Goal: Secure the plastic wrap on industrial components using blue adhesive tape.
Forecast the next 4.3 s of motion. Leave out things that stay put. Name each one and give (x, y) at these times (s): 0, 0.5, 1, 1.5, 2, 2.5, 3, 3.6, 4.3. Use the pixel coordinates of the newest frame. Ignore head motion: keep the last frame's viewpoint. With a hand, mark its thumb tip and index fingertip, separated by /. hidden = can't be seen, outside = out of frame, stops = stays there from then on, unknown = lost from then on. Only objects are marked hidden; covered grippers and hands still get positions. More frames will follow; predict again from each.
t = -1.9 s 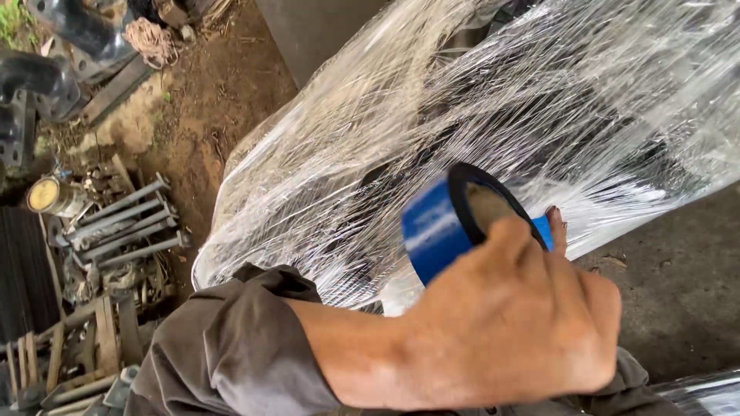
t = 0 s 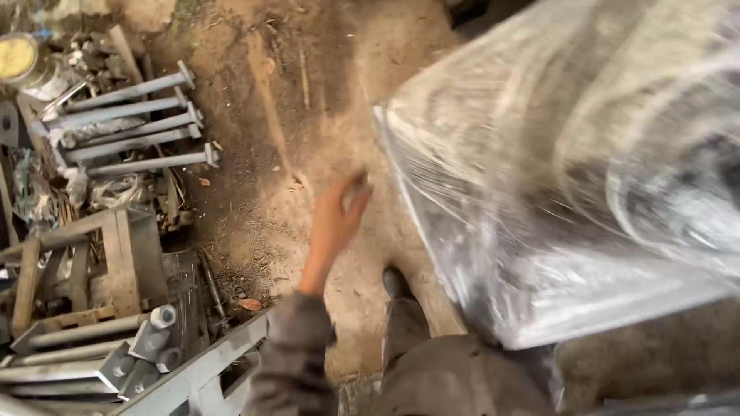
left hand: (367, 198)/(361, 181) (308, 272)/(308, 269) (358, 28)/(365, 31) outside outside outside outside outside outside

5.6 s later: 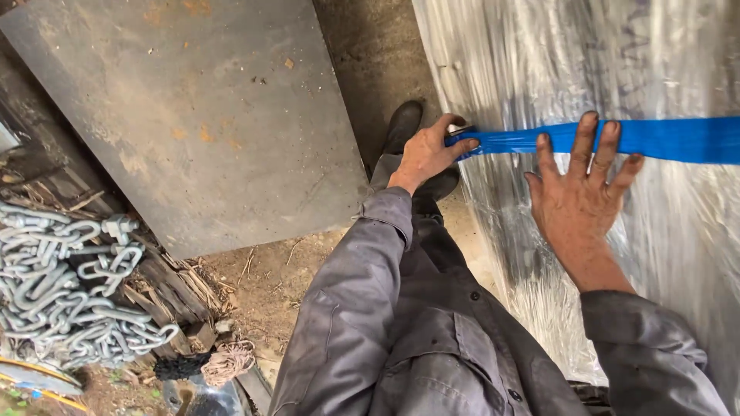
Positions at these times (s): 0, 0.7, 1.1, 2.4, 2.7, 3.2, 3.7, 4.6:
roll of blue adhesive tape: (461, 141) (411, 141) (439, 129) (430, 132) (414, 131) (408, 131) (355, 181) (361, 215)
left hand: (476, 146)/(458, 127) (425, 148)/(412, 133) (453, 128)/(439, 122) (431, 126)/(434, 120) (439, 129)/(437, 121) (429, 124)/(429, 119) (353, 175)/(350, 170) (357, 204)/(349, 192)
right hand: (528, 177)/(544, 147) (528, 188)/(540, 159) (453, 160)/(458, 148) (442, 124)/(450, 119) (447, 129)/(458, 114) (446, 127)/(455, 115) (442, 122)/(440, 115) (529, 152)/(568, 113)

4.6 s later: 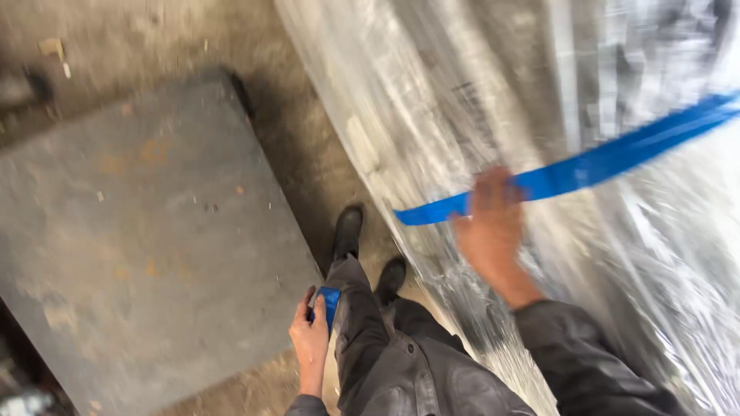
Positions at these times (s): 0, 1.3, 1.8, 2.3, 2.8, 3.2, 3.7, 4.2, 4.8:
roll of blue adhesive tape: (325, 310) (428, 275) (449, 388) outside outside outside outside outside outside
left hand: (319, 299)/(310, 290) (432, 250)/(427, 230) (461, 365)/(449, 340) outside outside outside outside outside outside
right hand: (452, 219)/(468, 185) (657, 283)/(700, 239) outside outside outside outside outside outside outside

